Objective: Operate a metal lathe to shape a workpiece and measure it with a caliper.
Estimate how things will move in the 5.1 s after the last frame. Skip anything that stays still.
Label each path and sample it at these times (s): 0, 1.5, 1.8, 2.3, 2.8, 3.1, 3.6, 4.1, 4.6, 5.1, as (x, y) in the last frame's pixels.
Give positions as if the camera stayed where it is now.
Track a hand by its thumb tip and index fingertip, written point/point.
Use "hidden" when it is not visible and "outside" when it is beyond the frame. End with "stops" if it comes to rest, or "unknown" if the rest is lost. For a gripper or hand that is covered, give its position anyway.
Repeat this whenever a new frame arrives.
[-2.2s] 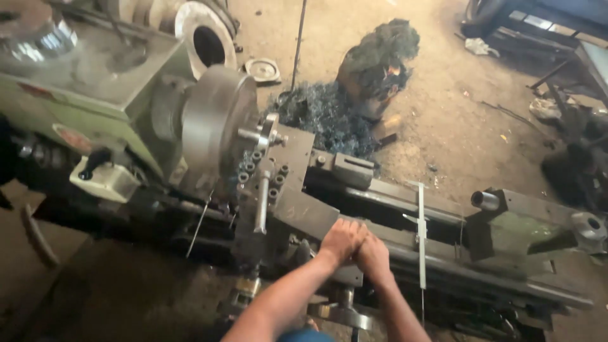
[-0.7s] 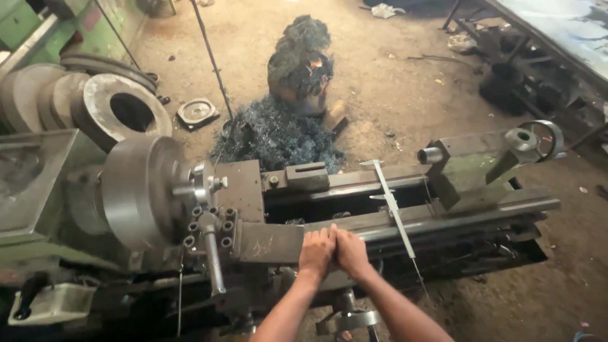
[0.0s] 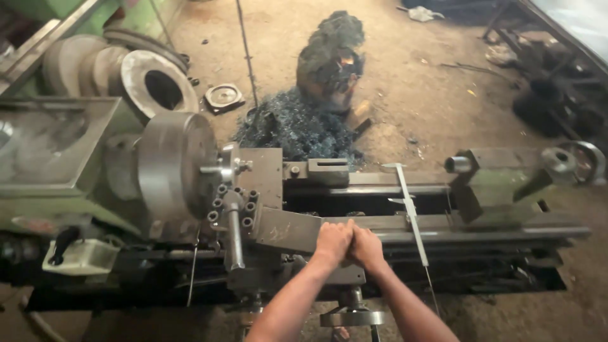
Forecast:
left hand: (344, 238)/(347, 229) (346, 244)/(346, 241) (348, 250)/(346, 243) (347, 241)/(347, 241) (345, 240)/(345, 238) (348, 243)/(347, 241) (347, 243)/(346, 241) (347, 242)/(347, 235) (342, 246)/(342, 240) (345, 244)/(343, 240)
right hand: (346, 246)/(348, 239) (354, 252)/(354, 251) (351, 251)/(351, 252) (347, 251)/(353, 248) (349, 248)/(352, 242) (349, 254)/(356, 240) (345, 257)/(350, 240) (347, 248)/(355, 232) (349, 248)/(351, 243) (349, 250)/(351, 246)

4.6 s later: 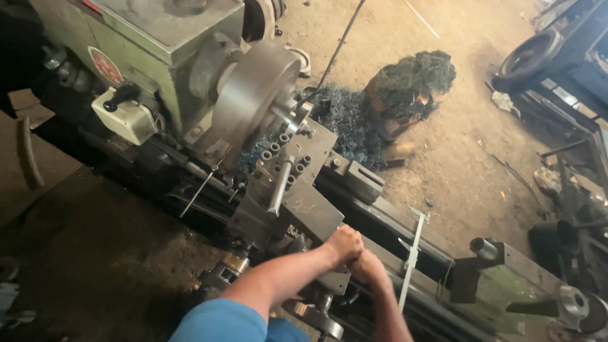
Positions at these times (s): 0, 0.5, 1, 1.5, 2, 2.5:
left hand: (351, 254)/(354, 249) (353, 254)/(354, 249) (357, 252)/(355, 251) (356, 249)/(357, 245) (359, 244)/(360, 240) (352, 249)/(355, 247)
right hand: (350, 259)/(354, 256) (351, 261)/(354, 258) (352, 264)/(354, 262) (350, 257)/(358, 255) (354, 251)/(365, 234) (352, 259)/(362, 238)

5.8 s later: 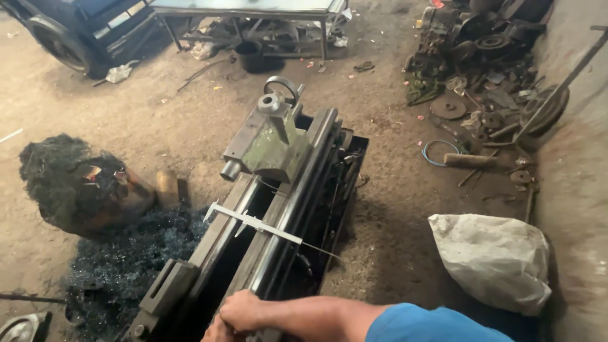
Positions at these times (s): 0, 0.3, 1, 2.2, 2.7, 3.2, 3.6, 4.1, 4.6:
small metal compound slide handle: (228, 322) (227, 329) (234, 334) (239, 324) (237, 325) (234, 320) stops

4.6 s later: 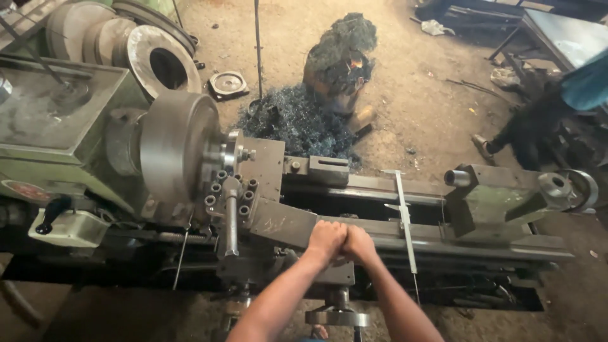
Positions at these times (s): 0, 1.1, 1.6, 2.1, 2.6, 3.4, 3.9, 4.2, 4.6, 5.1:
small metal compound slide handle: (342, 240) (342, 244) (341, 241) (342, 245) (340, 248) (339, 245) (326, 247) (326, 240) stops
left hand: (339, 242)/(340, 237) (338, 238)/(339, 230) (338, 241)/(338, 237) (341, 244)/(341, 234) (337, 240)/(339, 234) (337, 241)/(338, 237) (316, 265)/(320, 235) (249, 311)/(235, 288) (248, 309)/(237, 289) (249, 306)/(238, 290)
right hand: (338, 248)/(343, 238) (341, 251)/(344, 234) (338, 252)/(344, 234) (339, 258)/(344, 234) (335, 256)/(338, 237) (344, 250)/(346, 249) (327, 254)/(327, 231) (322, 251)/(321, 234) stops

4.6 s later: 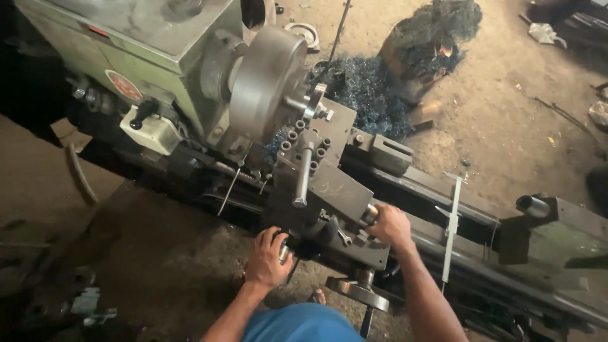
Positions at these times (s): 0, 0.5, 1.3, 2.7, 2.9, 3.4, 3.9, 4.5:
left hand: (290, 255)/(285, 235) (291, 252)/(286, 235) (289, 250)/(283, 233) (283, 261)/(283, 247) stops

